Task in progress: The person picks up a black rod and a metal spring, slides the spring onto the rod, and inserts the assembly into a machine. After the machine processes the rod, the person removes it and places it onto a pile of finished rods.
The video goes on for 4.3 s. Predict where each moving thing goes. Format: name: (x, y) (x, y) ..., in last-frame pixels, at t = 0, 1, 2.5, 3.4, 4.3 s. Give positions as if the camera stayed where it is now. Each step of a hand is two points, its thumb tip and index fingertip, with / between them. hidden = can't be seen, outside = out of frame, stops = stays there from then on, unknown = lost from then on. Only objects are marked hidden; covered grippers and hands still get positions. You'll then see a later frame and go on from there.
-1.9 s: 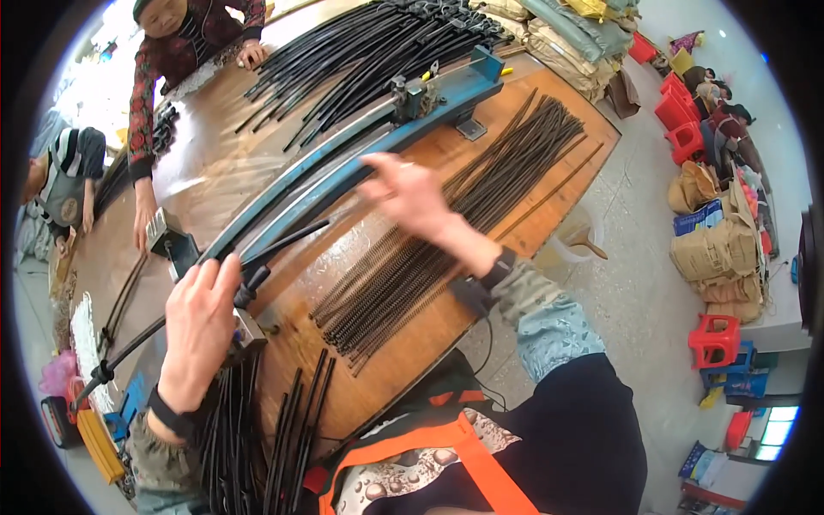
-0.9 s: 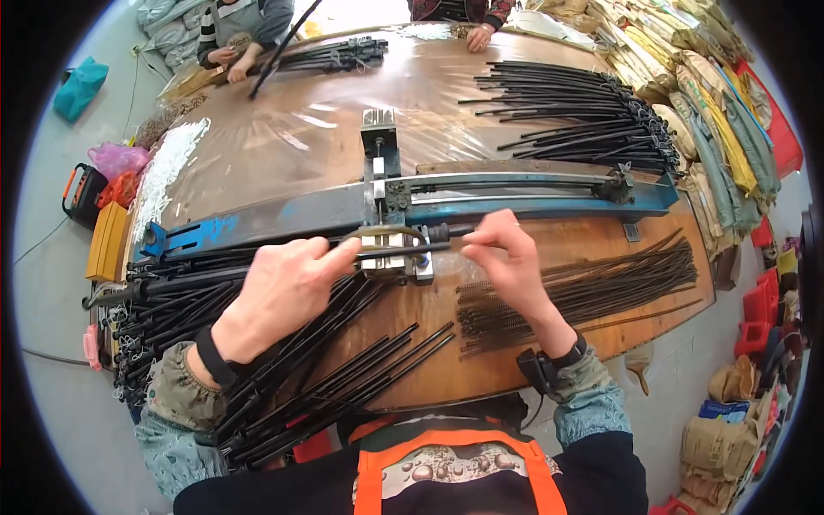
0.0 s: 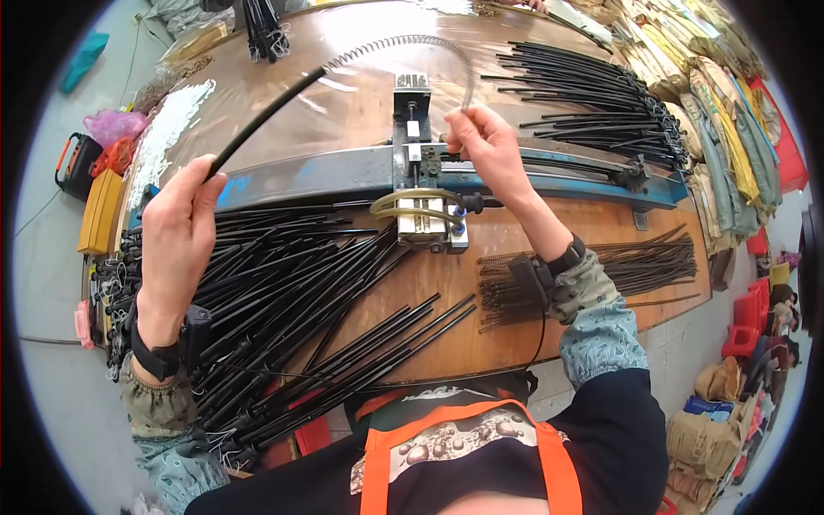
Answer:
black rod: (193, 187) (195, 191) (282, 171) (370, 45) (370, 45)
black rod: hidden hidden hidden (241, 284) (379, 291)
long metal coil spring: (418, 40) (386, 120) hidden hidden hidden
left hand: (221, 177)/(216, 158) (234, 173)/(231, 158) (368, 153)/(355, 156) (274, 266)/(261, 265) (438, 299)/(449, 282)
right hand: (452, 122)/(447, 116) (457, 136)/(452, 131) (496, 217)/(495, 203) (480, 250)/(482, 243) (490, 301)/(491, 275)

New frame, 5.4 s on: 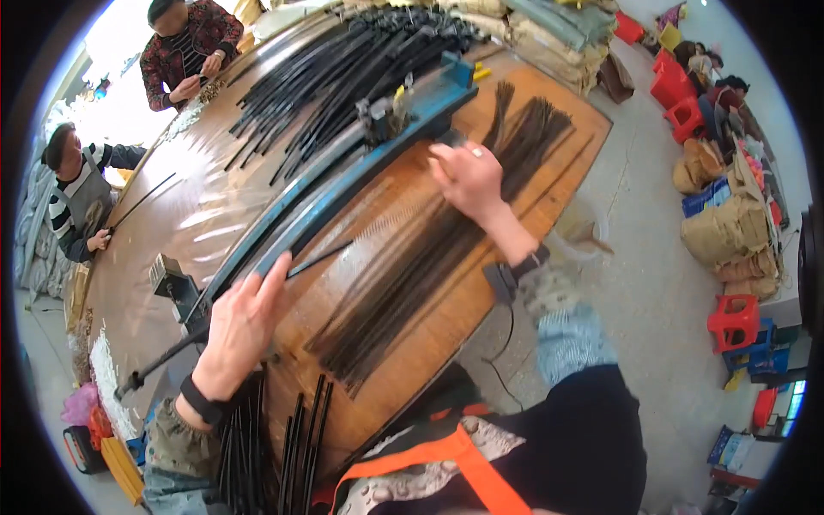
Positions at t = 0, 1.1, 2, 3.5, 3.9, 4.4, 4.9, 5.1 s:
black rod: (238, 309) (190, 398) (131, 431) (163, 372) (168, 368) (168, 364) (159, 370) (160, 372)
long metal coil spring: (418, 203) (280, 331) (113, 274) (224, 275) (184, 316) (184, 316) (219, 271) (216, 273)
left hand: (264, 311)/(277, 268) (221, 377)/(222, 351) (129, 420)/(121, 413) (193, 326)/(189, 330) (188, 330)/(187, 336) (194, 325)/(193, 325) (190, 328)/(185, 325) (190, 328)/(183, 325)
right hand: (436, 165)/(434, 149) (281, 328)/(279, 316) (174, 315)/(171, 309) (292, 199)/(293, 195) (286, 278)/(261, 274) (280, 270)/(259, 266) (279, 208)/(276, 203) (275, 212)/(272, 206)

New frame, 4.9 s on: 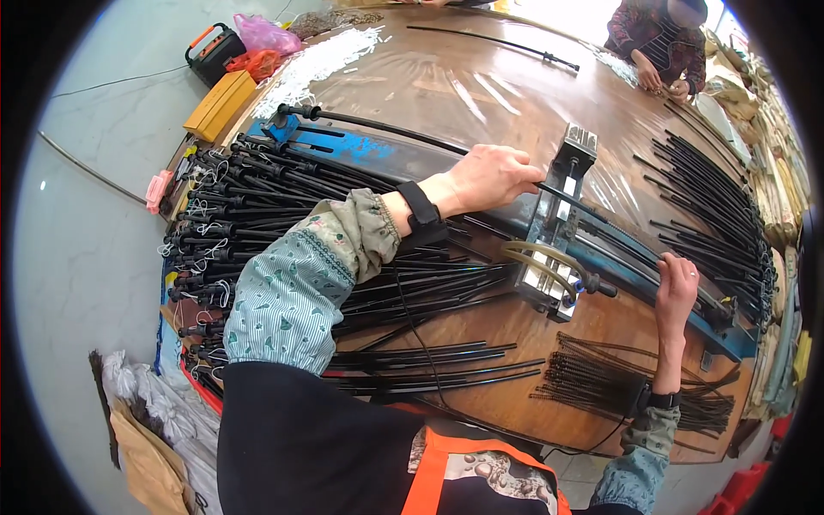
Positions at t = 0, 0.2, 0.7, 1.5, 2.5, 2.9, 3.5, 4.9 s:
black rod: (438, 143) (436, 145) (428, 152) (444, 159) (504, 55) stops
black rod: hidden hidden hidden hidden (349, 254) (440, 295) (581, 329) (535, 186)
long metal coil spring: hidden hidden hidden hidden hidden (605, 348) (639, 345) (631, 233)
left hand: (533, 190)/(532, 182) (534, 191)/(533, 180) (526, 196)/(523, 184) (521, 186)/(511, 182) (409, 248)/(401, 243) (495, 317)/(495, 308) (555, 313)/(580, 303) (511, 179)/(545, 168)
right hand: (662, 261)/(665, 256) (660, 259)/(663, 255) (653, 257)/(655, 254) (602, 302)/(607, 288) (577, 335)/(574, 326) (544, 340)/(545, 329) (630, 332)/(657, 318) (644, 278)/(649, 267)

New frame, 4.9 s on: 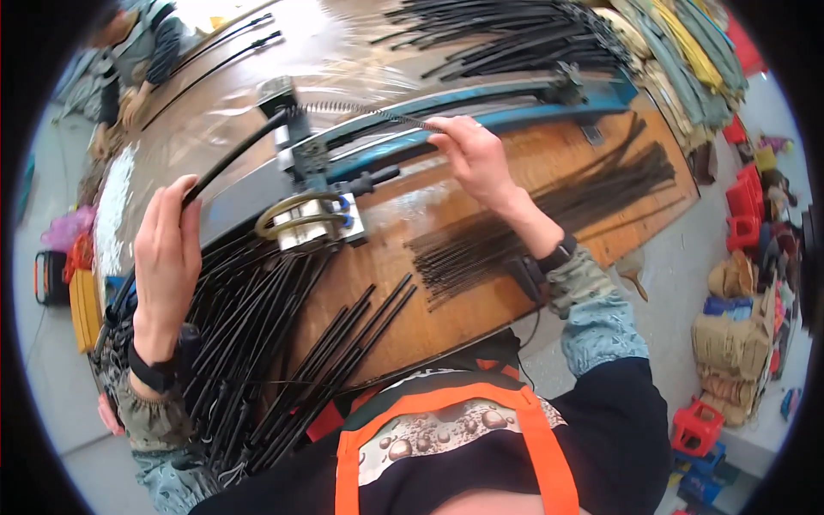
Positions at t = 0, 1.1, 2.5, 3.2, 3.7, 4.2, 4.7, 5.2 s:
black rod: (174, 212) (164, 259) (210, 210) (194, 175) (185, 152) stops
black rod: hidden hidden hidden hidden (250, 376) (236, 379) (297, 338) (311, 176)
long metal coil spring: (367, 111) (306, 126) hidden hidden hidden hidden hidden hidden
long metal coil spring: hidden hidden hidden hidden hidden hidden (475, 237) (512, 167)
left hand: (203, 201)/(207, 170) (182, 234)/(182, 216) (263, 170)/(255, 177) (222, 233)/(215, 228) (283, 328)/(271, 326) (294, 323)/(288, 305) (365, 302)/(365, 286) (353, 184)/(378, 162)
right hand: (419, 130)/(416, 117) (368, 108)/(369, 103) (403, 187)/(393, 170) (418, 234)/(428, 222) (422, 215)/(438, 214) (431, 222)/(450, 225) (424, 271)/(405, 258) (489, 170)/(497, 131)

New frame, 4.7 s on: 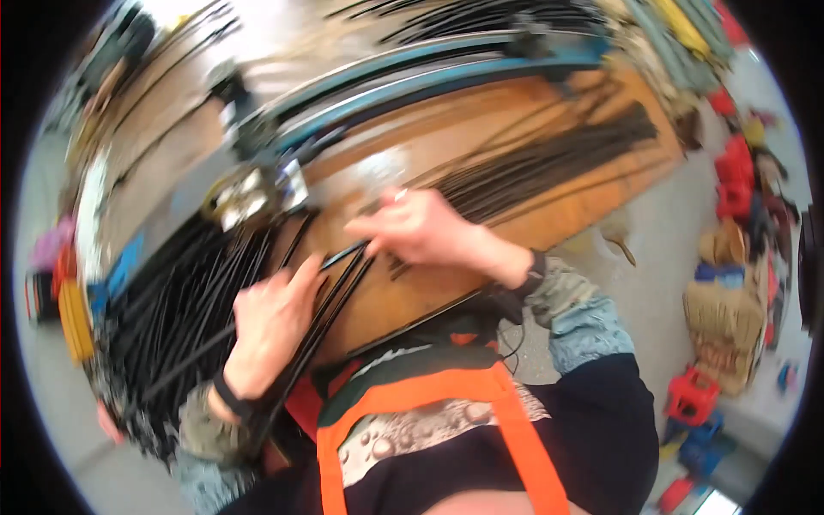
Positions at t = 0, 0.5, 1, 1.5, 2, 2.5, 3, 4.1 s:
black rod: (251, 322) (216, 173) (209, 167) (195, 226) (169, 227) (116, 278) (131, 270) (189, 187)
long metal coil spring: (431, 200) (469, 122) (446, 104) (425, 118) (356, 90) (170, 75) (237, 113) (347, 76)
left hand: (318, 279)/(316, 262) (286, 155)/(310, 128) (258, 144)/(292, 108) (231, 185)/(249, 150) (163, 216)/(163, 189) (100, 268)/(92, 257) (129, 253)/(124, 243) (209, 158)/(199, 162)
right hand: (380, 240)/(356, 227) (443, 128)/(449, 85) (445, 112)/(441, 97) (364, 136)/(359, 118) (372, 104)/(361, 83) (212, 131)/(207, 124) (306, 78)/(307, 78) (392, 68)/(388, 60)

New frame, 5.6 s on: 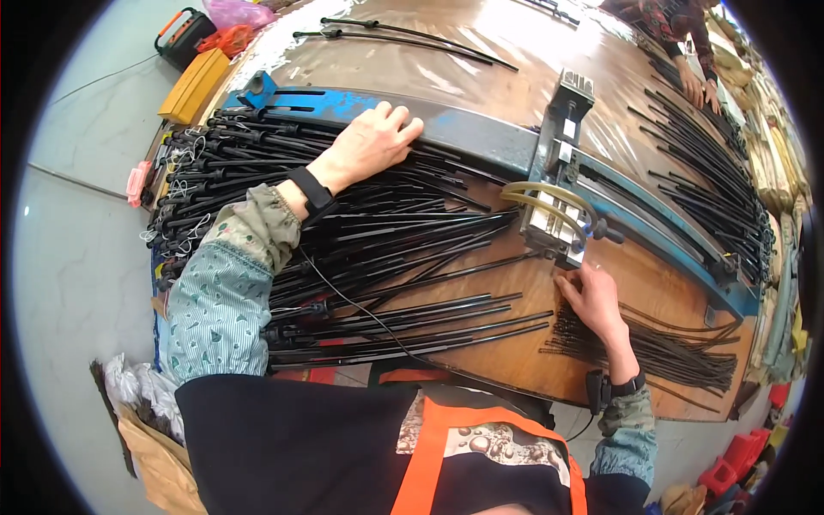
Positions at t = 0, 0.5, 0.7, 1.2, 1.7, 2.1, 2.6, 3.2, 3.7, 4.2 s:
black rod: hidden (460, 165) (527, 174) (602, 180) (626, 185) (569, 142) (527, 158) (404, 30) (336, 74) (348, 62)
long metal coil spring: hidden (656, 274) (681, 315) (675, 283) (686, 295) (656, 264) (649, 249) (629, 72) (521, 43) (526, 41)
left hand: (406, 142)/(412, 122) (532, 181)/(577, 173) (576, 226)/(621, 221) (622, 223)/(651, 221) (630, 207)/(658, 212) (583, 169)/(618, 171) (551, 181)/(593, 174) (451, 41)/(449, 20) (369, 75)/(366, 61) (384, 62)/(381, 48)
right hand: (563, 278)/(575, 274) (616, 260)/(613, 252) (630, 261)/(632, 251) (654, 277)/(679, 261) (669, 273)/(700, 258) (649, 264)/(661, 244) (634, 250)/(646, 228) (603, 157)/(600, 146) (527, 125)/(531, 123) (539, 134)/(546, 131)

